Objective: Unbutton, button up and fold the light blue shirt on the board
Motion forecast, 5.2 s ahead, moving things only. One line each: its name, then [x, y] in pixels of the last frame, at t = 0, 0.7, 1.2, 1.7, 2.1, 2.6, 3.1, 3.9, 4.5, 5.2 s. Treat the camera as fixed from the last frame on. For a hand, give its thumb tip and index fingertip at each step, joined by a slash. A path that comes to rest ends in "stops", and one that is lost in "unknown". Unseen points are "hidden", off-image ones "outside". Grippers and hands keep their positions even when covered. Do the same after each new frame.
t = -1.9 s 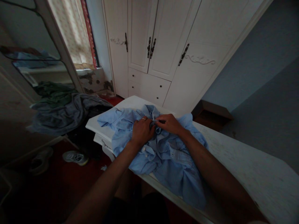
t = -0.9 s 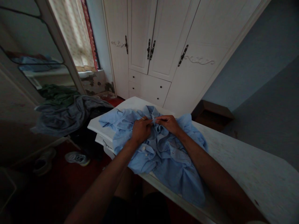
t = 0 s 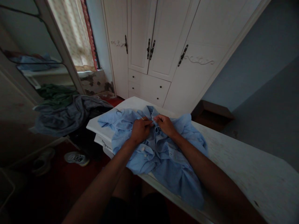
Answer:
left hand: [152, 124]/[154, 125] [151, 122]/[151, 124] [154, 125]/[155, 124] [155, 125]/[155, 125] [155, 126]/[155, 126] [154, 125]/[156, 123] [156, 124]/[153, 124] [153, 123]/[151, 128] [152, 124]/[152, 126] [149, 117]/[148, 120]
right hand: [154, 118]/[154, 122] [152, 122]/[150, 120] [157, 123]/[157, 125] [158, 123]/[156, 123] [158, 123]/[160, 126] [157, 124]/[159, 126] [155, 123]/[155, 124] [153, 123]/[153, 123] [153, 122]/[153, 124] [159, 119]/[160, 121]

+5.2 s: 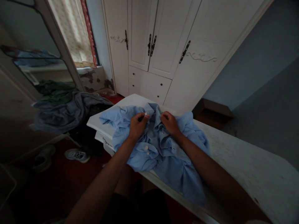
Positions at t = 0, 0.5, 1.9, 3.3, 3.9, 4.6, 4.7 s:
light blue shirt: [160, 147] [159, 147] [160, 135] [157, 131] [141, 102] [142, 123] [139, 117]
left hand: [150, 114]/[149, 117] [140, 110]/[140, 112] [96, 101]/[91, 101] [146, 103]/[141, 83] [155, 83]/[158, 62] [142, 127]/[125, 109] [136, 121]/[120, 109]
right hand: [161, 116]/[161, 119] [174, 106]/[175, 110] unknown

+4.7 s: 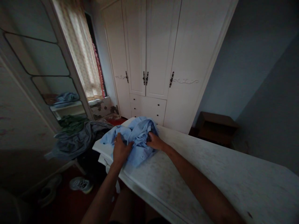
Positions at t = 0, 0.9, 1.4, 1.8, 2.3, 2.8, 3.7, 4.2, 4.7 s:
left hand: [132, 141]/[119, 133] [164, 166]/[170, 167] [161, 165]/[166, 168] [162, 165]/[167, 168] [191, 184]/[198, 185] outside/[245, 205] [234, 207]/[233, 203] [239, 198]/[228, 200] [238, 189]/[226, 199]
right hand: [146, 144]/[144, 138] [193, 142]/[191, 143] [207, 152]/[208, 152] [192, 160]/[192, 157] [200, 155]/[199, 154] [200, 154]/[199, 152] [201, 152]/[200, 151] [215, 153]/[213, 152] [213, 154]/[210, 154]

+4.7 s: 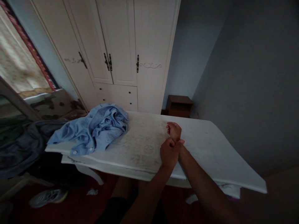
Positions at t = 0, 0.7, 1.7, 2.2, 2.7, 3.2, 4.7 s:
left hand: [181, 140]/[175, 148] [189, 172]/[175, 160] [192, 211]/[186, 186] outside/[180, 189] [186, 214]/[180, 190] outside/[183, 185] [176, 190]/[162, 168]
right hand: [169, 123]/[168, 124] [173, 128]/[173, 127] [196, 171]/[198, 173] [193, 171]/[196, 170] unknown

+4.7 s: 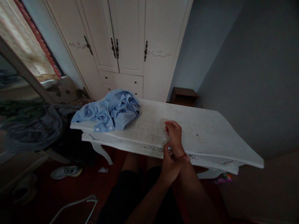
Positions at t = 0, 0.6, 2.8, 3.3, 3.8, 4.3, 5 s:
left hand: [188, 158]/[174, 145] [195, 164]/[182, 152] unknown
right hand: [167, 124]/[165, 124] [183, 132]/[182, 129] unknown

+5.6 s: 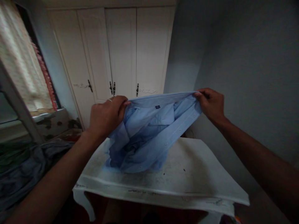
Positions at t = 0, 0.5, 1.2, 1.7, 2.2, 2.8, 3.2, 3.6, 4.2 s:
light blue shirt: [146, 132] [166, 122] [156, 152] [153, 172] [150, 172] [148, 173] [151, 172] [149, 173] [146, 174]
left hand: [129, 103]/[122, 101] [113, 34]/[119, 31] [142, 96]/[136, 95] [142, 127]/[140, 127] [127, 140]/[125, 144] [143, 138]/[140, 144] [142, 133]/[142, 134] unknown
right hand: [195, 92]/[194, 94] [246, 43]/[244, 47] [186, 97]/[187, 98] [174, 138]/[173, 133] [179, 146]/[180, 149] [158, 151]/[154, 146] [168, 144]/[166, 138] [151, 133]/[149, 131] [144, 136]/[143, 137]

